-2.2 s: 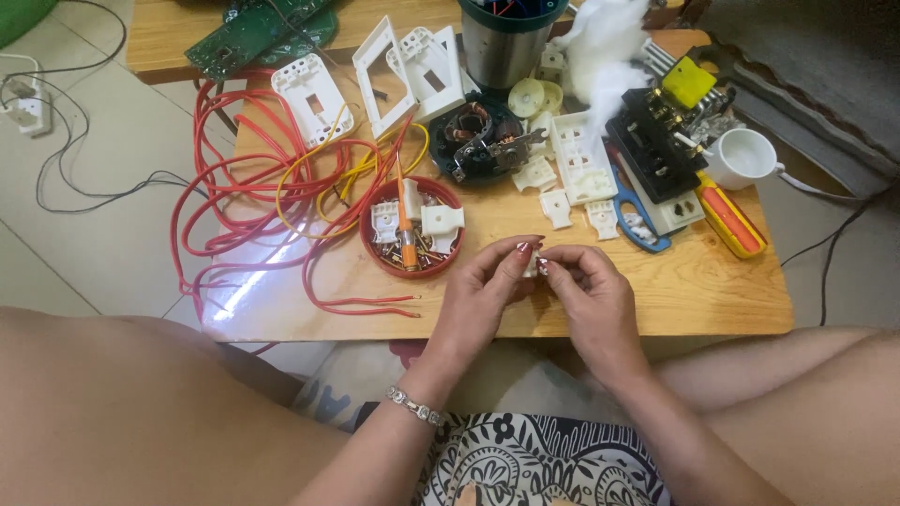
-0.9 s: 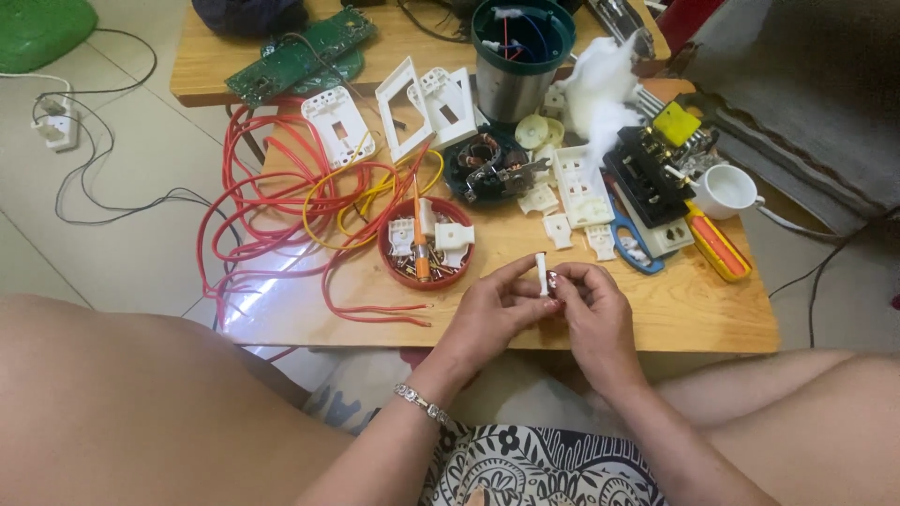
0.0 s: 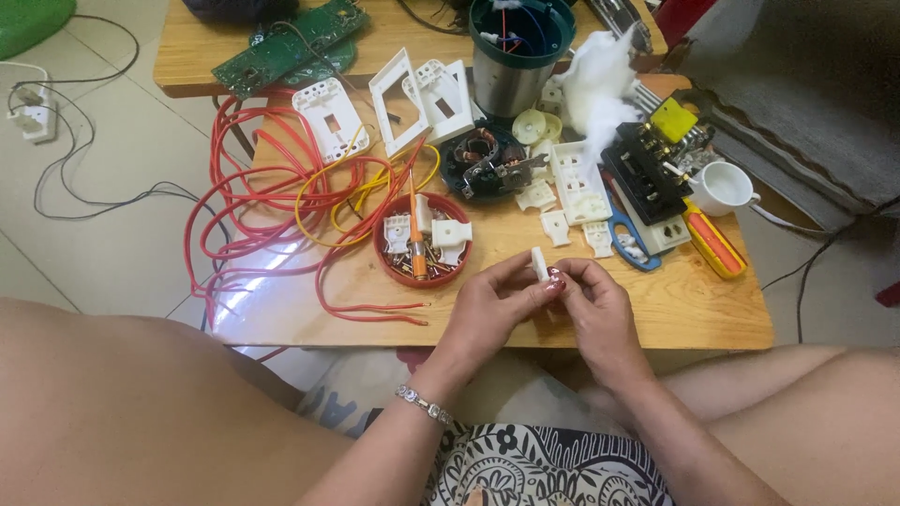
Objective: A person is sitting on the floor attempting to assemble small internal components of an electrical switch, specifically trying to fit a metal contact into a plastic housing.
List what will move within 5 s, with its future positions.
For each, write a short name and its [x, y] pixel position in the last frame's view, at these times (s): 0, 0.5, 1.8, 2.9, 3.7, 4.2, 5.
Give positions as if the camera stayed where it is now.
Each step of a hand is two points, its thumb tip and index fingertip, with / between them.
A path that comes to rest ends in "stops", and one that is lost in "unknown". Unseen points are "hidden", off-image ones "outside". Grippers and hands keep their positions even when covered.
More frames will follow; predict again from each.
left hand: [567, 291]/[541, 258] [563, 288]/[539, 255] [536, 262]/[541, 257] [544, 275]/[535, 258] [552, 274]/[544, 265] [544, 272]/[536, 248] [555, 289]/[531, 239]

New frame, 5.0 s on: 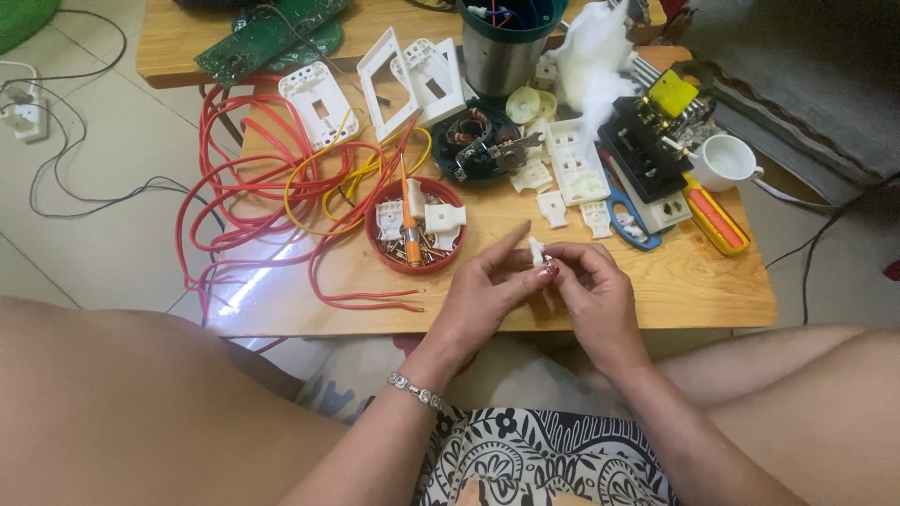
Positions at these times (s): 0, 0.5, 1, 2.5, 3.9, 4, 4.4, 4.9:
left hand: [551, 276]/[526, 226] [539, 253]/[540, 241] [547, 268]/[540, 241] [536, 252]/[537, 245] [568, 282]/[546, 257] [571, 289]/[547, 251] [556, 273]/[533, 242] [535, 249]/[537, 256]

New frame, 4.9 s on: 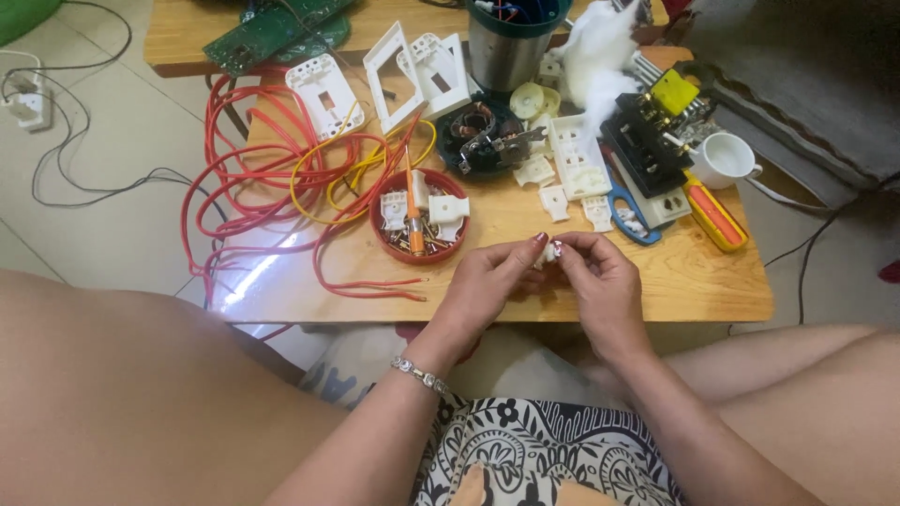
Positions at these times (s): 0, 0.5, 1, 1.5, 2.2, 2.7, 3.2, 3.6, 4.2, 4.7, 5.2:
left hand: [539, 239]/[541, 248] [534, 234]/[535, 231] [548, 248]/[538, 231] [563, 278]/[545, 233] [559, 273]/[539, 230] [557, 270]/[535, 235] [550, 257]/[529, 236] [549, 254]/[533, 229] [544, 242]/[533, 232] [552, 269]/[535, 231] [549, 258]/[532, 233]
right hand: [559, 250]/[554, 241] [546, 251]/[543, 236] [549, 251]/[547, 246] [562, 248]/[555, 244] [556, 249]/[549, 246] [556, 252]/[550, 248] [552, 261]/[543, 252] [549, 264]/[539, 257] [551, 264]/[545, 258] [551, 271]/[544, 260] [551, 254]/[542, 247]

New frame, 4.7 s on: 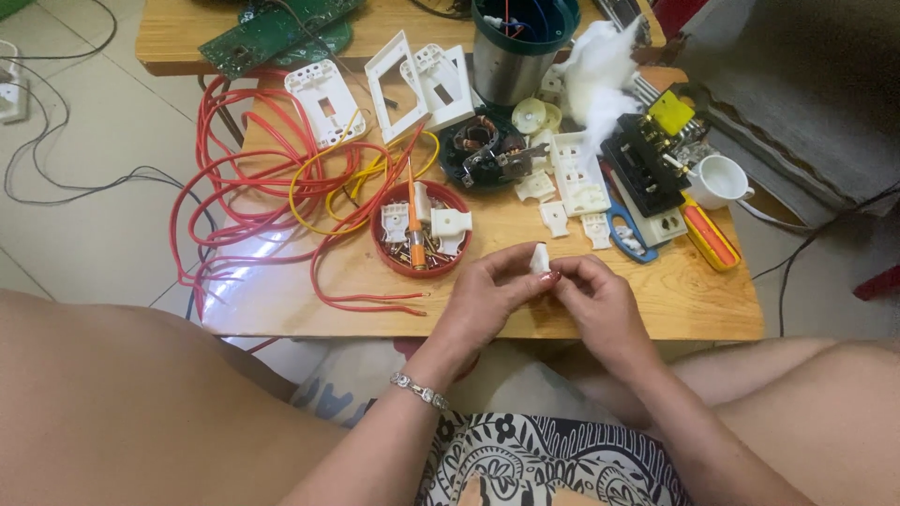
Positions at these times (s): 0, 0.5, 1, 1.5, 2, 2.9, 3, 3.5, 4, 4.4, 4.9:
left hand: [555, 284]/[536, 245] [553, 273]/[533, 246] [558, 290]/[534, 243] [558, 282]/[537, 245] [548, 281]/[528, 245] [555, 285]/[536, 242] [554, 282]/[537, 240] [542, 264]/[535, 240] [552, 277]/[538, 243] [555, 282]/[527, 235] [557, 286]/[538, 251]
right hand: [552, 285]/[544, 274] [554, 269]/[544, 261] [557, 265]/[548, 259] [559, 264]/[550, 262] [554, 273]/[546, 271] [561, 267]/[551, 261] [558, 266]/[555, 248] [549, 277]/[541, 262] [555, 274]/[548, 266] [553, 274]/[545, 271] [557, 269]/[555, 256]

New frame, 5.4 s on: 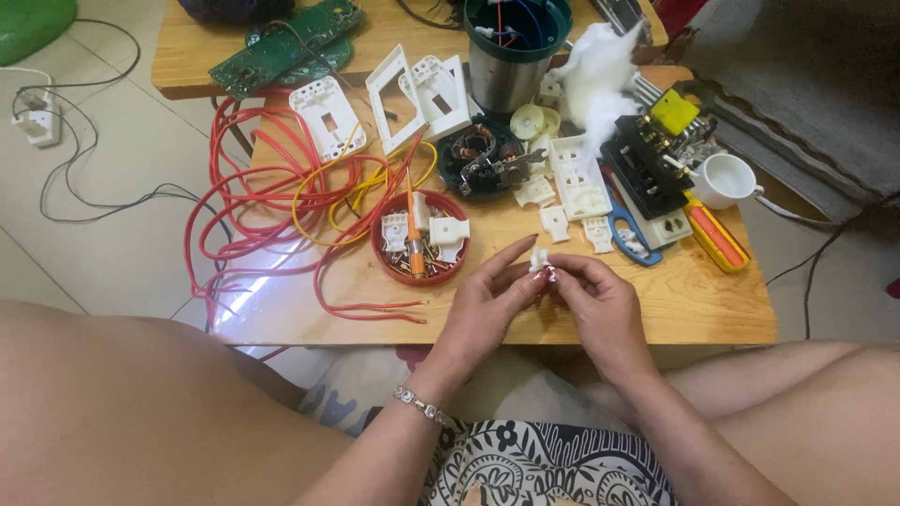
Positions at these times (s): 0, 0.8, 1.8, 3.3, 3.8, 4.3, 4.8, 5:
small white plastic switch housing: [539, 260] [550, 270] [548, 268] [543, 269] [555, 271] [551, 275] stops
left hand: [544, 277]/[528, 237] [561, 294]/[543, 253] [563, 288]/[545, 252] [554, 301]/[532, 247] [574, 309]/[552, 254] [571, 308]/[548, 255] [565, 299]/[535, 246] [568, 296]/[542, 250]
right hand: [556, 276]/[549, 260] [566, 270]/[559, 265] [568, 269]/[558, 262] [556, 287]/[545, 279] [568, 270]/[562, 263] stops

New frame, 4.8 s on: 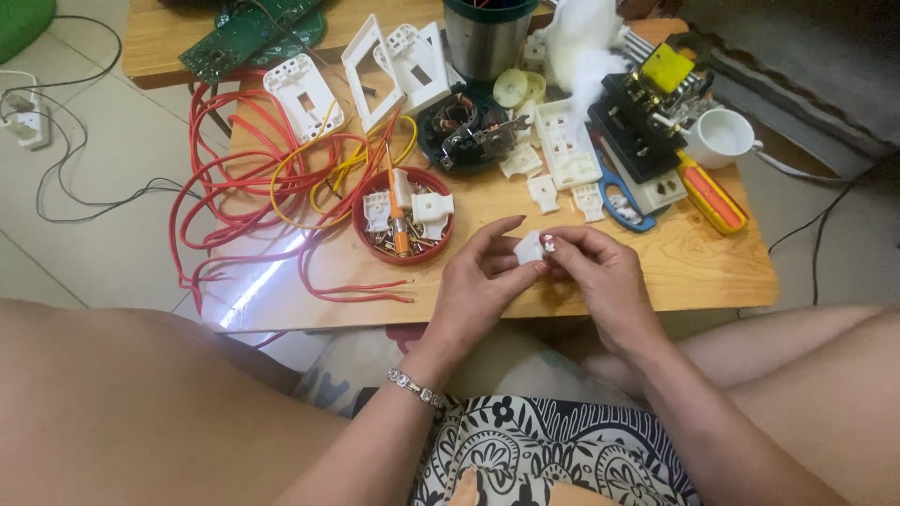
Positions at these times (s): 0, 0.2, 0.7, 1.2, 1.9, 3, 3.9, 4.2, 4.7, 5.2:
small white plastic switch housing: [530, 249] [530, 246] [532, 252] [536, 251] [529, 261] [518, 256] [512, 252] [519, 257] stops
left hand: [548, 272]/[517, 220] [549, 269]/[524, 225] [552, 274]/[522, 224] [550, 277]/[511, 215] [510, 252]/[511, 224] [507, 254]/[512, 217] [511, 251]/[505, 215] [519, 261]/[516, 218] [514, 260]/[520, 219] [506, 255]/[513, 212]
right hand: [549, 244]/[543, 234] [551, 246]/[544, 237] [548, 242]/[540, 231] [551, 244]/[546, 230] [544, 259]/[537, 244] [528, 258]/[525, 245] [528, 258]/[517, 248] [535, 252]/[528, 243] stops

